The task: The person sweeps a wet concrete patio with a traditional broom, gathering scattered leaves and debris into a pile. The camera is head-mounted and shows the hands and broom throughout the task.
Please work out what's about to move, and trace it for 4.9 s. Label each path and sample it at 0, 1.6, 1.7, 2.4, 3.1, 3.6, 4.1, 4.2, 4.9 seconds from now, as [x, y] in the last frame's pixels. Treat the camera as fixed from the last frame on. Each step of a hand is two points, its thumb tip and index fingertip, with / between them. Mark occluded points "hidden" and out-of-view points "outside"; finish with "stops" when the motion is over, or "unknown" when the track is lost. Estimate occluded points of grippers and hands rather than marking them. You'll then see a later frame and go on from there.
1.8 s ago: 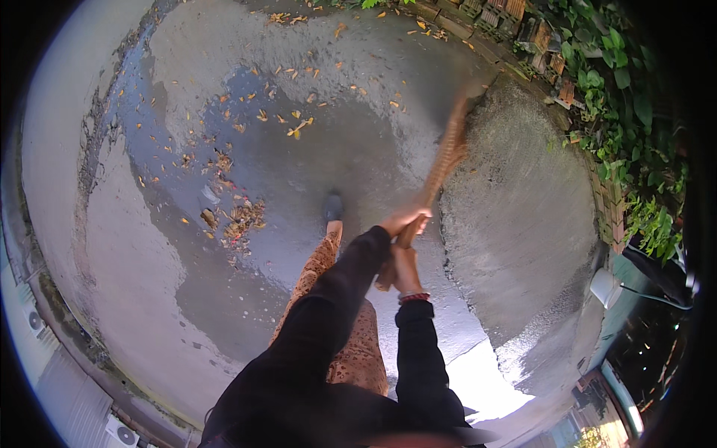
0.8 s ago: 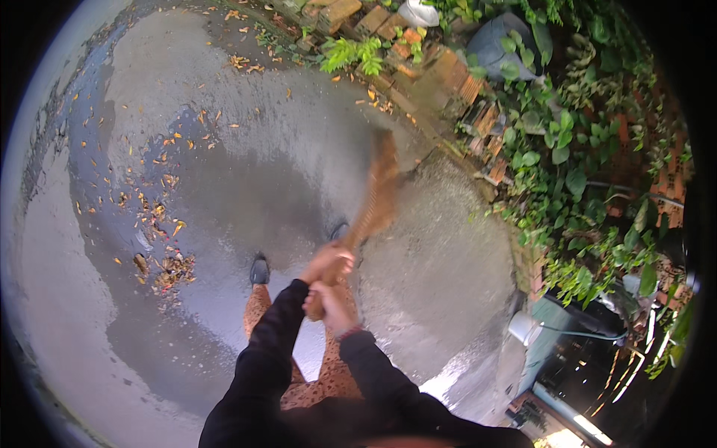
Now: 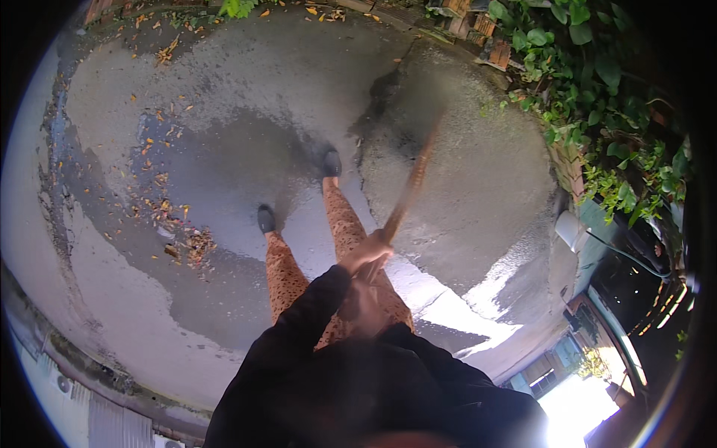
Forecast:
straw broom: [406, 202] [323, 85] [319, 86] [367, 120] [186, 99] [147, 157] [125, 90] [125, 102] [88, 115]
left hand: [392, 253]/[388, 245] [350, 119]/[346, 123] [348, 121]/[344, 124] [382, 160]/[381, 161] [235, 116]/[232, 115] [179, 162]/[176, 160] [154, 87]/[153, 86] [159, 96]/[156, 95] [113, 106]/[113, 114]
right hand: [348, 290]/[344, 294] [335, 180]/[344, 172] [341, 184]/[347, 175] [337, 186]/[336, 191] [236, 193]/[246, 170] [193, 214]/[200, 195] [147, 136]/[154, 128] [155, 145]/[161, 134] [110, 146]/[115, 136]

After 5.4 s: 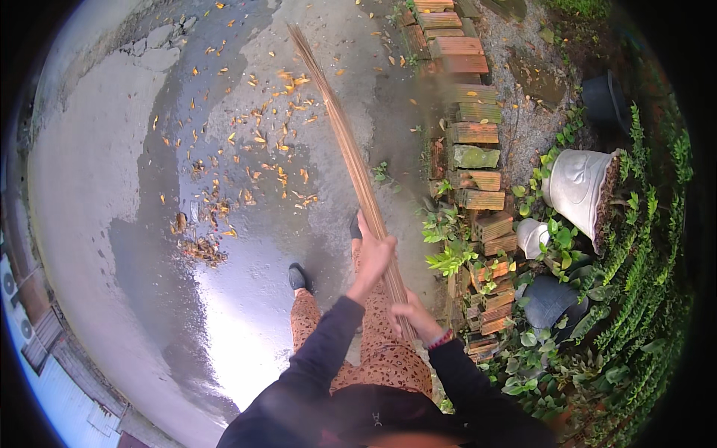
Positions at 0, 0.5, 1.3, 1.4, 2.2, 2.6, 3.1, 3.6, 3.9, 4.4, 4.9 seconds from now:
straw broom: [361, 185] [403, 189] [408, 200] [393, 191] [366, 138] [333, 140] [359, 188] [275, 222] [304, 257] [244, 255] [189, 212]
left hand: [391, 240]/[362, 211] [418, 261]/[399, 227] [403, 262]/[391, 226] [393, 252]/[377, 220] [396, 179]/[371, 160] [351, 180]/[341, 168] [367, 245]/[354, 220] [308, 267]/[291, 245] [317, 282]/[312, 260] [269, 287]/[262, 266] [222, 226]/[210, 219]
right hand: [387, 307]/[384, 289] [399, 324]/[399, 309] [366, 310]/[369, 305] [363, 304]/[365, 300] [400, 247]/[393, 230] [338, 233]/[340, 223] [335, 300]/[336, 298] [301, 354]/[301, 343] [289, 359]/[290, 355] [259, 366]/[260, 366] [270, 318]/[269, 303]

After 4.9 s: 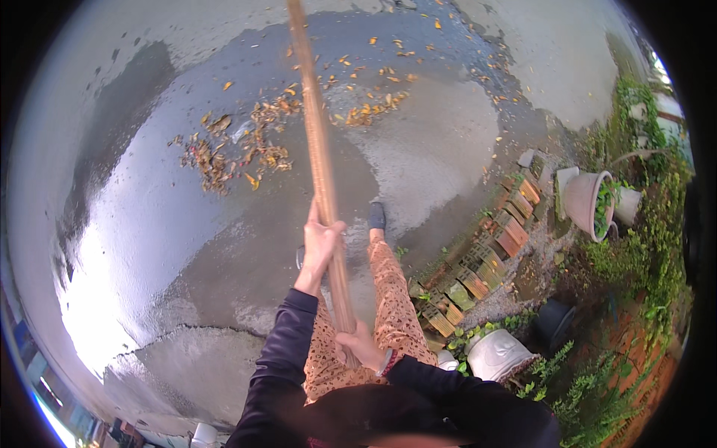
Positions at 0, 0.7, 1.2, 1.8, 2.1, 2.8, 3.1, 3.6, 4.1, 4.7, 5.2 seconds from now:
straw broom: [323, 179] [355, 168] [506, 214] [503, 193] [499, 187] [416, 94] [399, 109] [281, 166] [255, 357] [234, 293] [245, 335]
left hand: [344, 227]/[322, 199] [364, 215]/[348, 196] [498, 250]/[485, 226] [498, 233]/[483, 208] [494, 222]/[480, 200] [419, 125]/[408, 117] [417, 153]/[389, 132] [326, 204]/[298, 188] [283, 342]/[284, 341] [279, 293]/[265, 288] [262, 311]/[262, 313]
right hand: [337, 336]/[337, 320] [350, 270]/[348, 269] [475, 280]/[473, 276] [484, 265]/[484, 267] [489, 243]/[489, 247] [410, 160]/[407, 165] [414, 202]/[413, 206] [337, 271]/[342, 277] [294, 365]/[299, 364] [314, 342]/[324, 345] [265, 329]/[268, 328]

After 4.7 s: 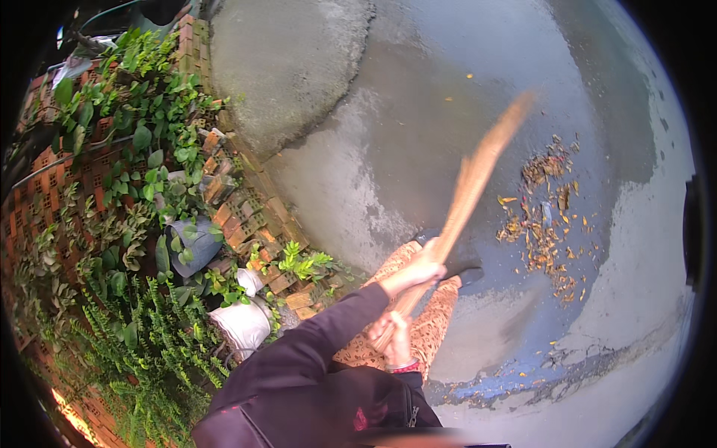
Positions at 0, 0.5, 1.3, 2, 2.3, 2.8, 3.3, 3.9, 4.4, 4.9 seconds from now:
straw broom: [459, 215] [381, 151] [346, 145] [483, 205] [463, 196] [462, 227] [482, 193] [334, 67] [495, 131] [360, 6]
left hand: [440, 270]/[442, 236] [399, 180]/[392, 169] [349, 182]/[341, 156] [454, 245]/[458, 206] [462, 230]/[455, 208] [450, 281]/[442, 244] [469, 256]/[456, 221] [348, 90]/[340, 78] [470, 162]/[480, 134] [371, 25]/[369, 24]
right hand: [392, 309]/[386, 318] [395, 210]/[397, 214] [319, 224]/[319, 229] [397, 269]/[395, 274] [441, 274]/[442, 279] [416, 333]/[416, 337] [432, 291]/[430, 290] [448, 220]/[456, 214] [448, 261]/[469, 250] [453, 210]/[491, 198]

